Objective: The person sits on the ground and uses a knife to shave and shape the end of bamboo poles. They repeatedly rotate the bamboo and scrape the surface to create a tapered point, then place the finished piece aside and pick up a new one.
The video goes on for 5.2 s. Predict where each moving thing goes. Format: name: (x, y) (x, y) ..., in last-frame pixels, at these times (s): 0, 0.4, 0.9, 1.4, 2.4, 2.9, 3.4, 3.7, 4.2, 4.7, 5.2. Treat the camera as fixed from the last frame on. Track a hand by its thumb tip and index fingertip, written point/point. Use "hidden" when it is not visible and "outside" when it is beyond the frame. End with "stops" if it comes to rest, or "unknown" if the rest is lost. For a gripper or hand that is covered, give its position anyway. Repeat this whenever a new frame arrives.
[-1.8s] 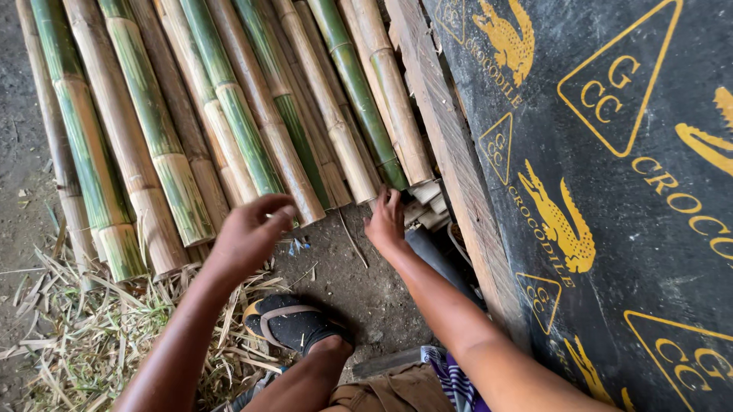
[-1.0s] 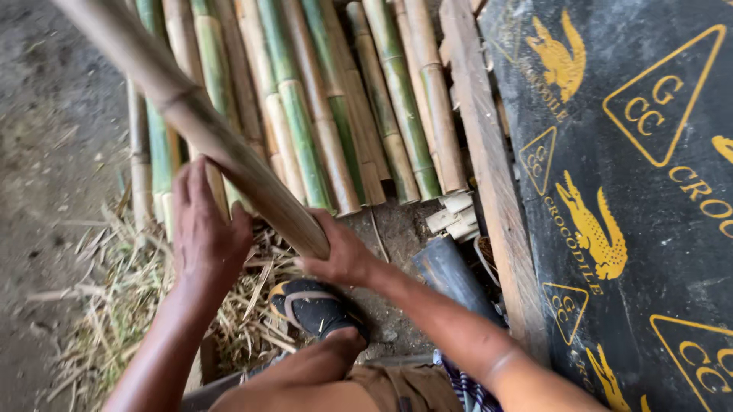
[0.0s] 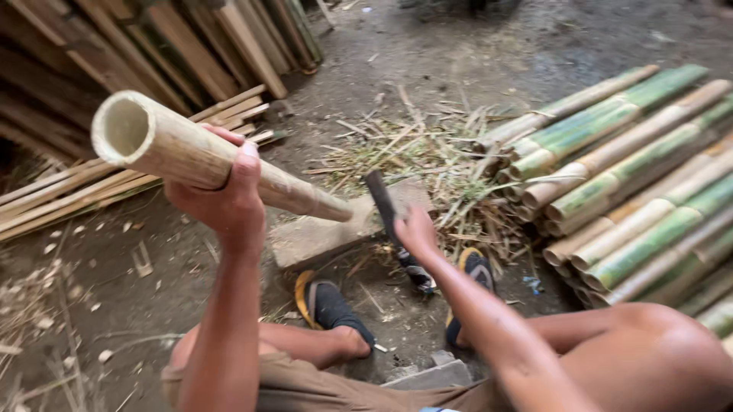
pale tan bamboo pole: (246, 174) (239, 182) (268, 208) (290, 246) (287, 244) (285, 241) (280, 239) (270, 237) (293, 228) (284, 241) (283, 229)
long dark knife: (391, 223) (397, 212) (380, 188) (334, 232) (380, 248) (358, 224) (385, 215) (393, 230) (315, 237) (368, 230) (362, 215)
left hand: (244, 143)/(214, 129) (239, 176)/(216, 149) (250, 173)/(222, 170) (279, 247)/(240, 241) (262, 260)/(225, 250) (248, 249)/(217, 248) (241, 244)/(212, 244) (231, 240)/(205, 238) (271, 242)/(238, 239) (258, 244)/(234, 244) (256, 239)/(225, 237)
right hand: (392, 215)/(402, 206) (412, 260)/(423, 243) (392, 247)/(404, 228) (388, 292)/(386, 267) (389, 279)/(389, 262) (376, 282)/(380, 260) (396, 260)/(401, 248) (403, 261)/(406, 250) (376, 297)/(378, 274) (385, 273)/(389, 258) (379, 272)/(386, 255)

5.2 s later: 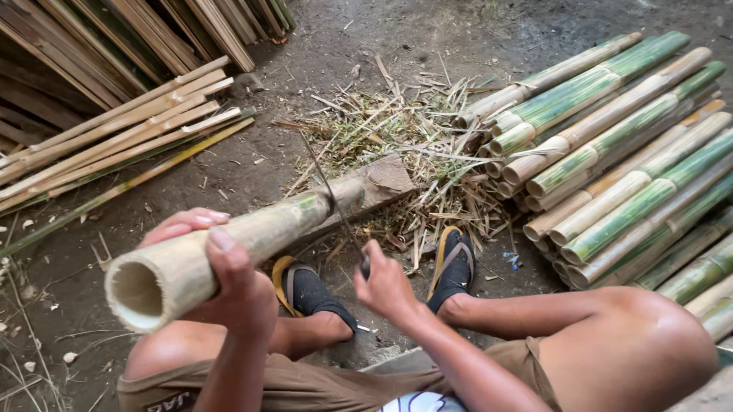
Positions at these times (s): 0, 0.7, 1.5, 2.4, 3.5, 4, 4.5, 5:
pale tan bamboo pole: (254, 237) (243, 237) (229, 229) (232, 217) (235, 250) (234, 244) (241, 240) (235, 236)
long dark knife: (339, 209) (352, 236) (382, 219) (386, 223) (353, 218) (365, 221) (354, 223) (361, 217)
left hand: (223, 239)/(186, 235) (199, 225)/(160, 225) (178, 221)/(142, 217) (189, 213)/(133, 189) (165, 268)/(128, 258) (161, 252)/(122, 253) (183, 242)/(121, 255) (176, 229)/(115, 255)
right hand: (355, 274)/(363, 256) (366, 278)/(372, 261) (394, 261)/(399, 250) (399, 265)/(401, 232) (366, 273)/(366, 234) (371, 266)/(369, 231) (360, 271)/(361, 230) (361, 266)/(366, 230)

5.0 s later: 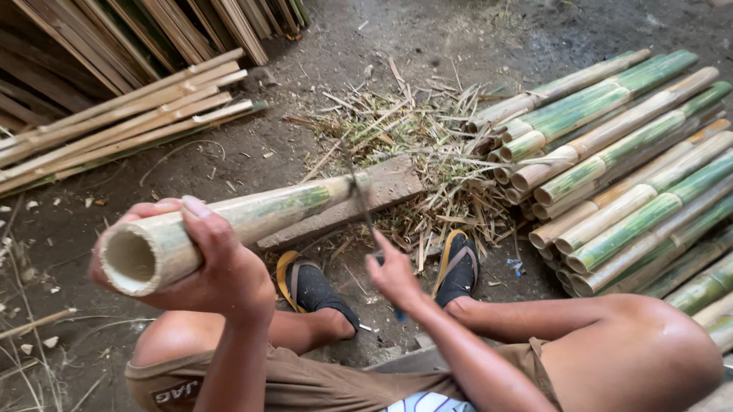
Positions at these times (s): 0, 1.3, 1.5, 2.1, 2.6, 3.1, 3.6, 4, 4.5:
pale tan bamboo pole: (252, 219) (275, 229) (269, 231) (263, 231) (271, 226) (265, 224) (263, 219) (275, 229) (279, 233)
long dark knife: (365, 212) (382, 214) (336, 247) (301, 232) (311, 227) (319, 231) (297, 231) (391, 226) (364, 218)
left hand: (195, 208)/(134, 231) (202, 265)/(183, 239) (199, 259)/(178, 237) (171, 257)/(147, 240) (178, 243)/(161, 227) (191, 238)/(168, 226) (211, 237)/(170, 227) (181, 239)/(136, 215) (215, 262)/(172, 228)
right hand: (364, 260)/(369, 225) (386, 267)/(389, 231) (368, 302)/(367, 254) (358, 296)/(353, 249) (362, 295)/(357, 247) (362, 293)/(358, 246) (353, 295)/(353, 250) (390, 271)/(399, 245) (380, 281)/(383, 240)

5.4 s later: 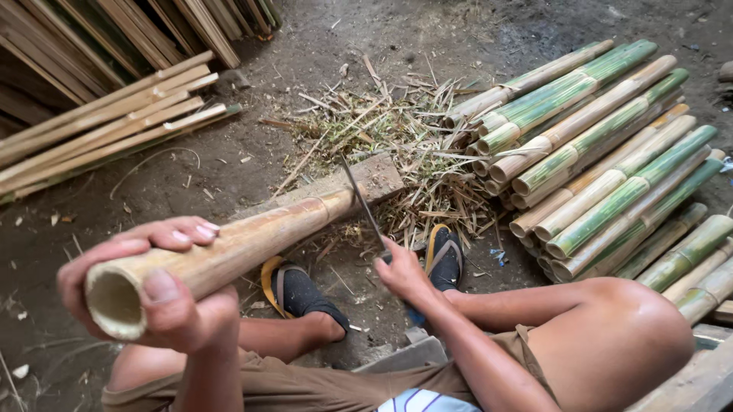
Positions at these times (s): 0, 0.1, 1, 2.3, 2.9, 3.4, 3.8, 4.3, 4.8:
pale tan bamboo pole: (235, 248) (238, 251) (224, 238) (220, 230) (257, 248) (247, 246) (235, 244) (247, 246) (249, 241)
long dark knife: (366, 209) (351, 215) (373, 216) (365, 220) (328, 238) (323, 239) (362, 216) stops
left hand: (155, 271)/(121, 256) (154, 269)/(118, 259) (127, 240)/(83, 240) (153, 265)/(84, 227) (199, 288)/(155, 257) (176, 273)/(137, 248) (164, 257)/(115, 243) (179, 252)/(121, 252) (176, 239)/(121, 250)
right hand: (372, 264)/(375, 232) (370, 272)/(370, 237) (381, 257)/(381, 228) (372, 265)/(376, 238) (350, 292)/(342, 245) (354, 286)/(343, 240) (373, 258)/(370, 226) (370, 268)/(369, 235) (364, 266)/(370, 235)

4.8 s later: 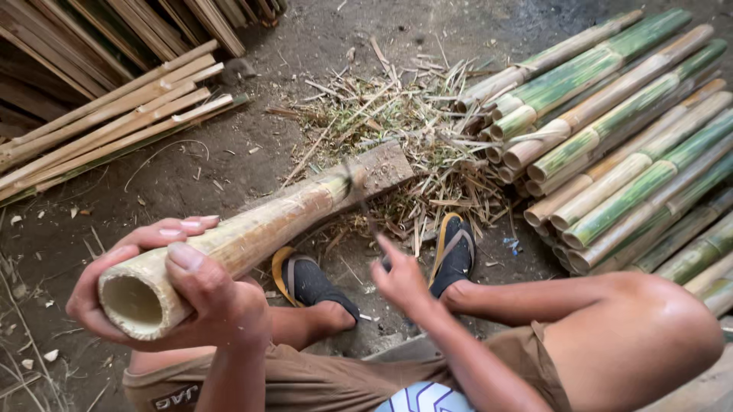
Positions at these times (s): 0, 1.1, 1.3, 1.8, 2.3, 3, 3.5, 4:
pale tan bamboo pole: (246, 239) (270, 237) (272, 234) (260, 235) (249, 148) (387, 121) (730, 179) (676, 227)
long dark knife: (365, 209) (366, 201) (341, 235) (333, 235) (384, 203) (391, 216) stops
left hand: (171, 240)/(117, 252) (223, 297)/(177, 252) (224, 306)/(188, 247) (192, 305)/(178, 246) (324, 158)/(275, 130) (406, 152)/(389, 143) (698, 171)/(682, 170) (598, 279)/(603, 251)
right hand: (373, 258)/(378, 226) (369, 253)/(372, 216) (361, 281)/(362, 236) (359, 277)/(357, 232) (378, 251)/(400, 223) (383, 205)/(394, 185) outside (648, 282)/(659, 282)

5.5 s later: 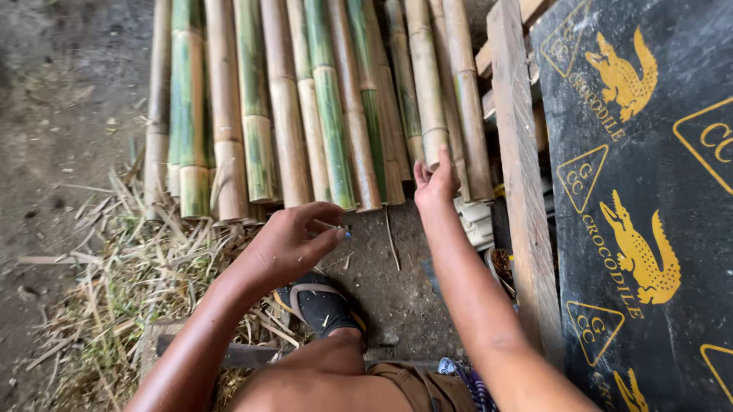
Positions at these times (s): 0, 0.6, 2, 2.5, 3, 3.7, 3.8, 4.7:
long dark knife: (235, 355) (235, 355) (242, 315) outside (169, 404) (184, 409) outside outside
green-streaked bamboo pole: (426, 74) (302, 197) outside outside outside outside outside outside
left hand: (343, 234)/(341, 213) (285, 354)/(269, 295) outside outside outside outside outside outside
right hand: (443, 147)/(440, 156) (284, 251)/(274, 240) (289, 356)/(290, 328) outside outside/(219, 410) outside outside outside

